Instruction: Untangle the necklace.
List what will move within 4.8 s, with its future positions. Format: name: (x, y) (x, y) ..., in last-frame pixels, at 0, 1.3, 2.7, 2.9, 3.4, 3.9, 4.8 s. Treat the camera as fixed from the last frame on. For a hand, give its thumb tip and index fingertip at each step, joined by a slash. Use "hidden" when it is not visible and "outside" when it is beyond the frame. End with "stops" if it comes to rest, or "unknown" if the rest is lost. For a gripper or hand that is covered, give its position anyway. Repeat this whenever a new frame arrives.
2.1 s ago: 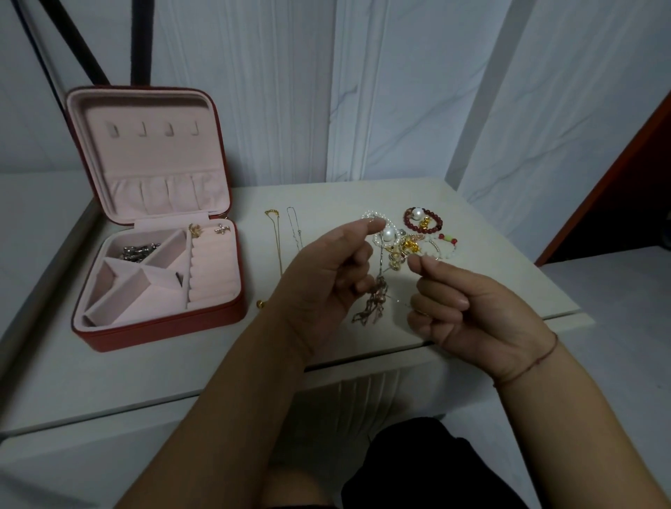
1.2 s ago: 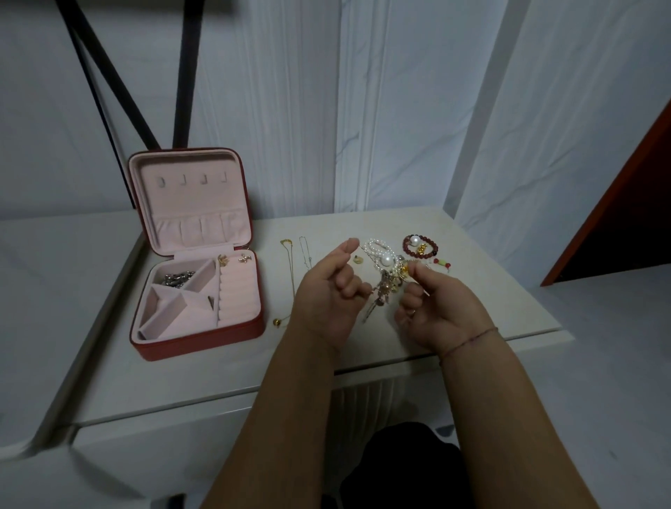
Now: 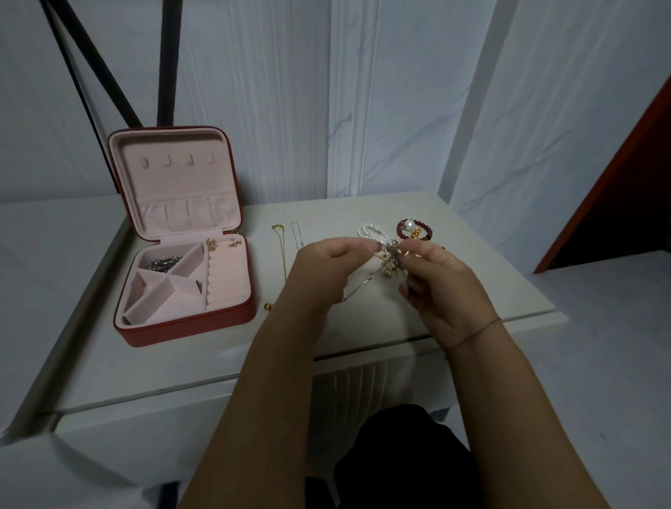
tangled thin chain necklace with charms: (386, 257) (389, 266) (385, 287) (386, 273) (382, 256) (386, 259) (385, 261)
left hand: (369, 244)/(375, 246) (382, 256)/(384, 248) (385, 273)/(384, 273) (380, 273)/(380, 268) (370, 250)/(372, 245) (377, 250)/(379, 240) (370, 256)/(383, 262)
right hand: (397, 257)/(397, 244) (417, 228)/(404, 266) (463, 226)/(403, 255) (464, 226)/(405, 255) (380, 268)/(372, 256) (392, 248)/(393, 247) (451, 241)/(449, 250)

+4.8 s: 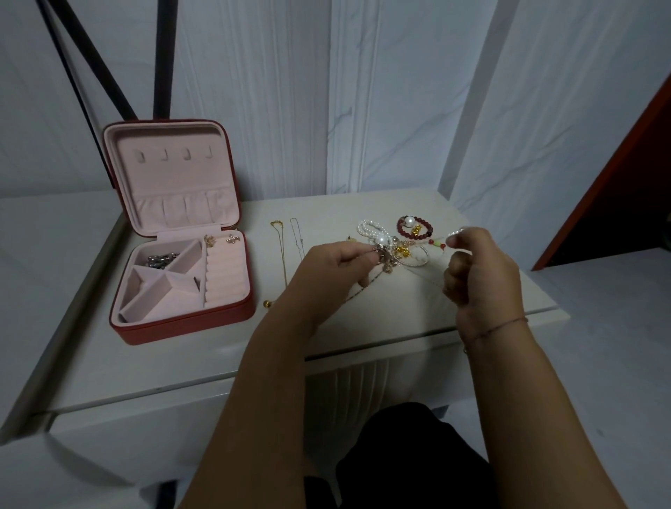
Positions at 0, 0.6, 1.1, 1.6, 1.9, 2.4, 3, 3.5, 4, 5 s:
tangled thin chain necklace with charms: (387, 257) (380, 246) (383, 240) (374, 242) (369, 238) (372, 242) (379, 234) (386, 257) (384, 255) (386, 251)
left hand: (372, 252)/(385, 259) (375, 236)/(376, 237) (369, 237)/(385, 231) (345, 216)/(364, 209) (353, 215)/(375, 209) (363, 222)/(387, 208) (383, 245)/(364, 206) (390, 244)/(370, 196) (382, 243)/(359, 198) (376, 237)/(382, 235)
right hand: (453, 237)/(452, 246) (387, 245)/(379, 248) (394, 241)/(382, 234) (401, 242)/(397, 245) (391, 241)/(376, 250) (382, 255)/(374, 257) (394, 240)/(389, 240) (395, 242)/(382, 240) (389, 246)/(385, 245) (406, 241)/(416, 238)

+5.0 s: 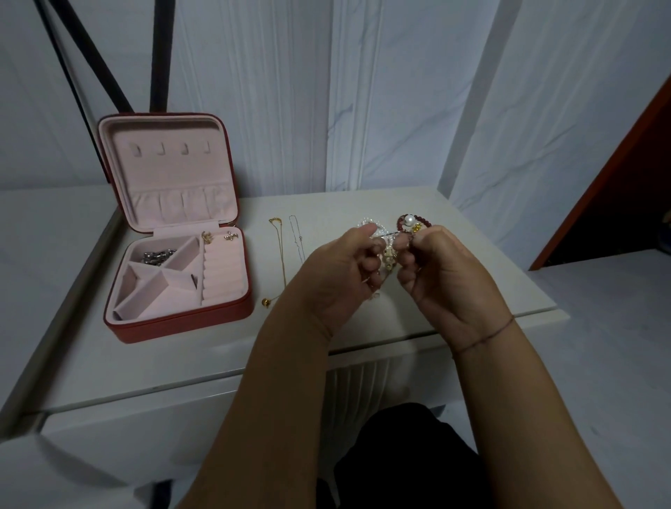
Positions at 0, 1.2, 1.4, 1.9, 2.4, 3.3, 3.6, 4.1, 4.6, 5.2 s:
tangled thin chain necklace with charms: (388, 250) (395, 266) (399, 275) (395, 256) (394, 278) (402, 263) (397, 264) (400, 247) (403, 256) (414, 271)
left hand: (378, 236)/(384, 233) (384, 234)/(391, 242) (369, 231)/(371, 239) (347, 227)/(354, 205) (359, 247)/(358, 215) (377, 271)/(384, 269) (369, 250)/(372, 250) (375, 235)/(376, 230) (382, 258)/(379, 232) (401, 288)/(397, 293)
right hand: (408, 239)/(418, 236) (425, 230)/(430, 209) (429, 229)/(434, 205) (440, 235)/(453, 207) (459, 225)/(469, 207) (465, 235)/(470, 200) (459, 235)/(460, 202) (464, 233)/(466, 201) (463, 234)/(474, 191) (467, 231)/(478, 193)

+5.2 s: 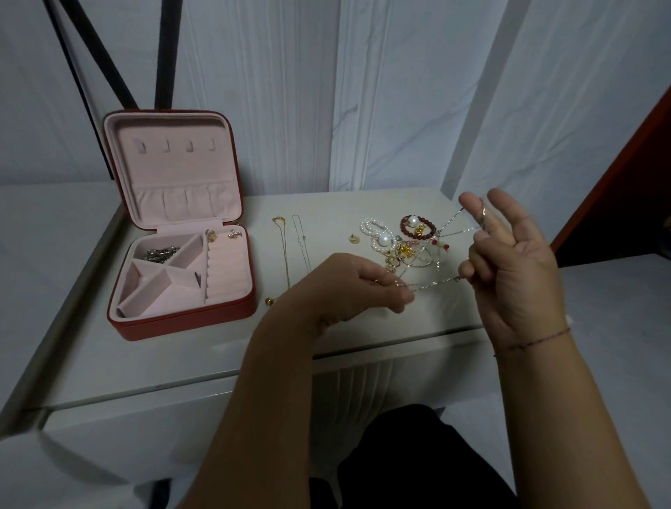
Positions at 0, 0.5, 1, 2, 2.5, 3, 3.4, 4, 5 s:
tangled thin chain necklace with charms: (419, 273) (402, 260) (403, 281) (404, 277) (395, 272) (382, 245) (376, 247) (380, 271) (386, 280)
left hand: (406, 289)/(402, 294) (382, 239)/(389, 248) (361, 238)/(369, 240) (395, 240)/(402, 254) (381, 227)/(387, 231) (360, 206)/(375, 219) (354, 202)/(368, 211) (371, 223)/(372, 204) (384, 250)/(379, 264)
right hand: (473, 234)/(484, 195) (458, 239)/(457, 200) (467, 220)/(470, 195) (455, 219)/(453, 184) (445, 223)/(446, 189) (448, 222)/(451, 201) (434, 231)/(435, 213) (394, 244)/(390, 236) (431, 220)/(422, 228)

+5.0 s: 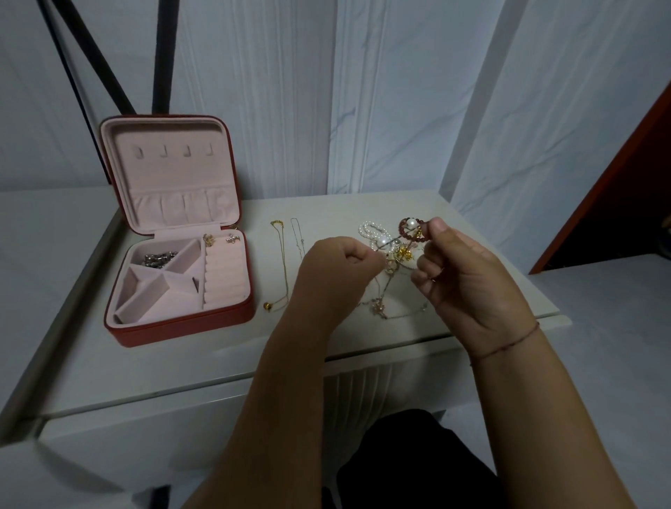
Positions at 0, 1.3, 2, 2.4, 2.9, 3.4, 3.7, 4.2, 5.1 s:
tangled thin chain necklace with charms: (385, 283) (392, 262) (393, 263) (392, 259) (411, 294) (419, 310) (409, 289) (408, 272) (393, 280)
left hand: (382, 253)/(378, 267) (363, 243)/(368, 214) (325, 215)/(344, 228) (300, 216)/(341, 228) (325, 240)/(342, 261) (324, 268)/(329, 278) (323, 267)/(324, 258) (340, 287)/(339, 272) (387, 277)/(393, 269)
right hand: (429, 223)/(420, 231) (464, 219)/(459, 192) (476, 225)/(474, 217) (484, 236)/(478, 231) (477, 231)/(476, 237) (448, 227)/(442, 235) (427, 207)/(429, 221) (424, 216)/(419, 222) (485, 199)/(492, 210)

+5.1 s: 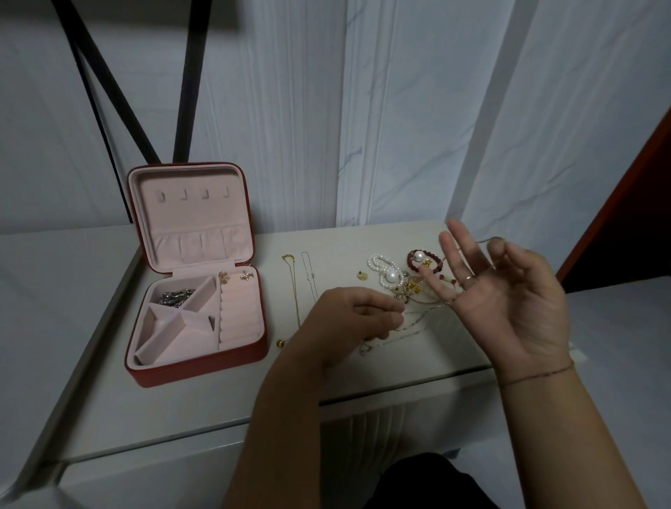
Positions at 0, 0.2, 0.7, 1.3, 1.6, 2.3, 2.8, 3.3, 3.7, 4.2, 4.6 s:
tangled thin chain necklace with charms: (404, 320) (401, 325) (388, 318) (392, 319) (399, 313) (387, 317) (386, 303) (390, 315) (392, 312) (397, 308) (389, 296)
left hand: (398, 317)/(403, 308) (382, 305)/(399, 299) (383, 290)/(390, 276) (396, 296)/(399, 280) (386, 290)/(389, 273) (382, 281)/(389, 293) (342, 254)/(351, 253) (347, 269)/(357, 263) (337, 264)/(349, 258) (353, 284)/(357, 252) (329, 263)/(337, 246)
right hand: (490, 242)/(498, 255) (486, 255)/(491, 265) (401, 293)/(398, 281) (403, 287)/(402, 282) (415, 277)/(411, 279) (399, 299)/(395, 310) (425, 274)/(426, 277) (436, 276)/(435, 279) (437, 267)/(434, 302) (454, 269)/(461, 298) (443, 292)/(439, 284)

